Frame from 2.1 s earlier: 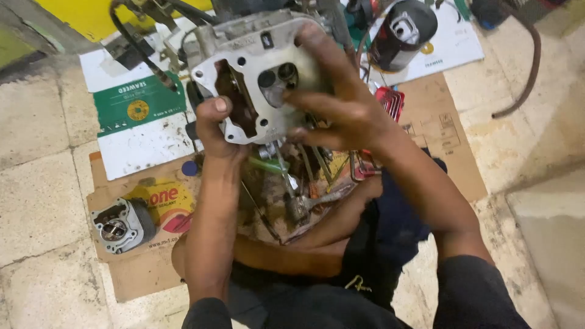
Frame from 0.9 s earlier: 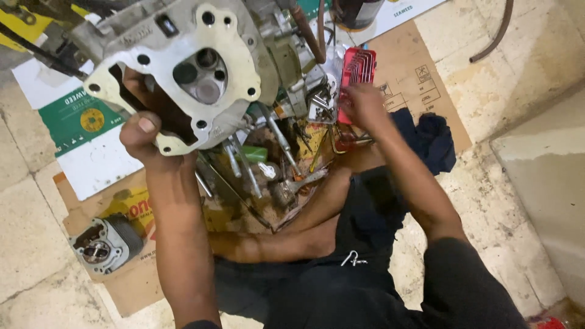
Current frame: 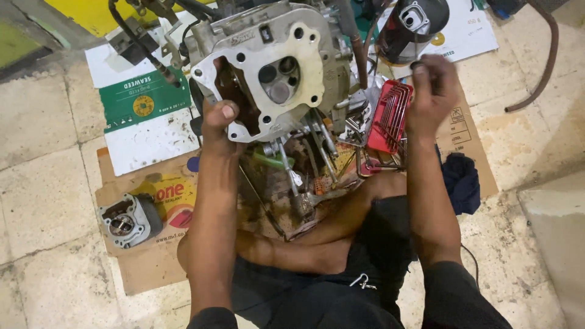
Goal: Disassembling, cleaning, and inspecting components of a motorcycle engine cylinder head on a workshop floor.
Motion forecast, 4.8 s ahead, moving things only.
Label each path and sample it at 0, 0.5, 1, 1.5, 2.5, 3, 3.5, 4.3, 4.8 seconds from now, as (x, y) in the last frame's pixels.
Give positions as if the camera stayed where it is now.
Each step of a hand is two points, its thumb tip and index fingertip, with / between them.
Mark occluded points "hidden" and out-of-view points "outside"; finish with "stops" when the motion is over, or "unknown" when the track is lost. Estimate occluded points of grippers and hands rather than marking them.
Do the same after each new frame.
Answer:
aluminium cylinder head: (261, 69) (256, 71) (257, 73) (257, 71) (249, 92) (253, 100) (259, 101) (253, 90) (254, 91)
engine valve: (417, 57) (316, 100) (311, 94) (307, 94) hidden hidden hidden hidden hidden
left hand: (237, 111)/(235, 79) (232, 112)/(218, 123) (232, 108)/(222, 55) (232, 111)/(221, 124) (217, 114)/(223, 75) (222, 112)/(232, 77) (224, 119)/(212, 127) (228, 110)/(220, 88) (221, 107)/(236, 66)
right hand: (420, 66)/(423, 60) (336, 115)/(336, 110) (325, 99)/(325, 94) (318, 96)/(318, 96) (374, 117)/(374, 114) (343, 175)/(340, 169) (307, 186)/(303, 178) (317, 191)/(313, 176) (453, 190)/(456, 194)

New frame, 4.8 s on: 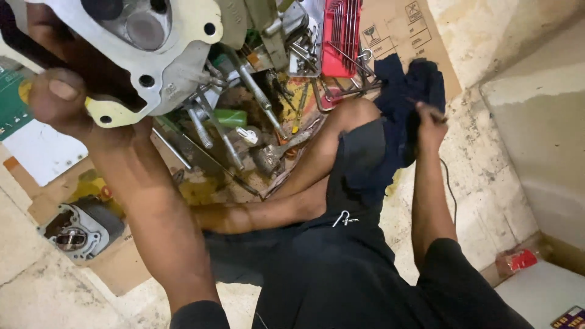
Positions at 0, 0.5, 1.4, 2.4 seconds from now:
aluminium cylinder head: (119, 38) (124, 45) (132, 56) (118, 50)
dark blue rag: (404, 105) (419, 112) (350, 126) (350, 126)
small thin screwdriver: (433, 114) (487, 108) (390, 110) (410, 116)
right hand: (419, 102)/(422, 105) (473, 108)/(471, 106) (379, 111)/(385, 105) (407, 105)/(403, 116)

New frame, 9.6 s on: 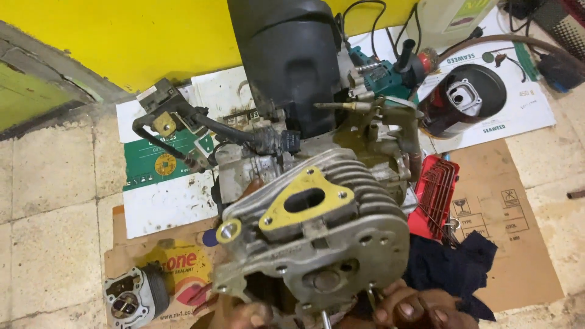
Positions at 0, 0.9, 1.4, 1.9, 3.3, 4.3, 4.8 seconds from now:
aluminium cylinder head: (313, 239) (303, 260) (293, 262) (291, 265) (307, 255) (296, 224) (301, 219)
dark blue rag: (452, 270) (452, 270) (418, 302) (419, 300) outside stops
engine valve: hidden hidden hidden hidden (485, 315) outside outside
small thin screwdriver: (439, 313) outside (479, 289) hidden hidden hidden hidden
left hand: (267, 306)/(267, 279) (266, 302)/(270, 237) (250, 288)/(266, 246) (247, 281)/(261, 252) (261, 288)/(255, 235) (266, 271)/(257, 197) (263, 259)/(247, 260)
right hand: (437, 316)/(414, 323) outside (463, 291)/(456, 281) (489, 286)/(500, 281) outside outside outside/(436, 293)

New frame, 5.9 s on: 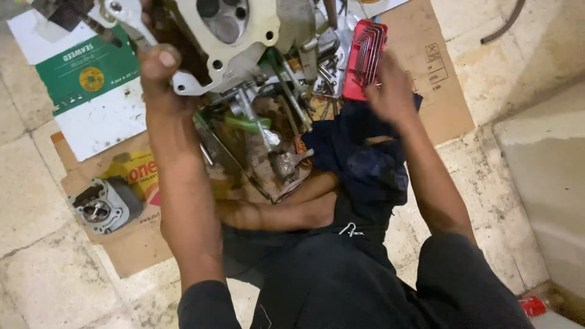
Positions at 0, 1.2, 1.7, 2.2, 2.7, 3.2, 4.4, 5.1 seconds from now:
aluminium cylinder head: (206, 27) (212, 23) (211, 20) outside outside (228, 4) (227, 35) (227, 35)
left hand: (178, 59)/(173, 24) (170, 53)/(163, 62) (187, 52)/outside (232, 69)/outside (295, 81)/outside (274, 90)/outside (218, 143)/(121, 71) (258, 174)/(249, 165)
right hand: (368, 87)/(374, 66) (368, 76)/(363, 66) outside outside (293, 82)/outside (283, 63)/outside (376, 18)/(355, 19) (331, 92)/(335, 83)

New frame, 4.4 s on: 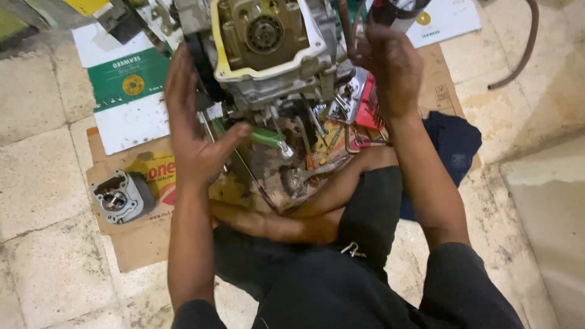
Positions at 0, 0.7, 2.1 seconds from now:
left hand: (246, 129)/(182, 60) (269, 180)/(261, 171) (319, 160)/(320, 147)
right hand: (386, 45)/(368, 45) (343, 116)/(348, 109) (337, 188)/(322, 138)

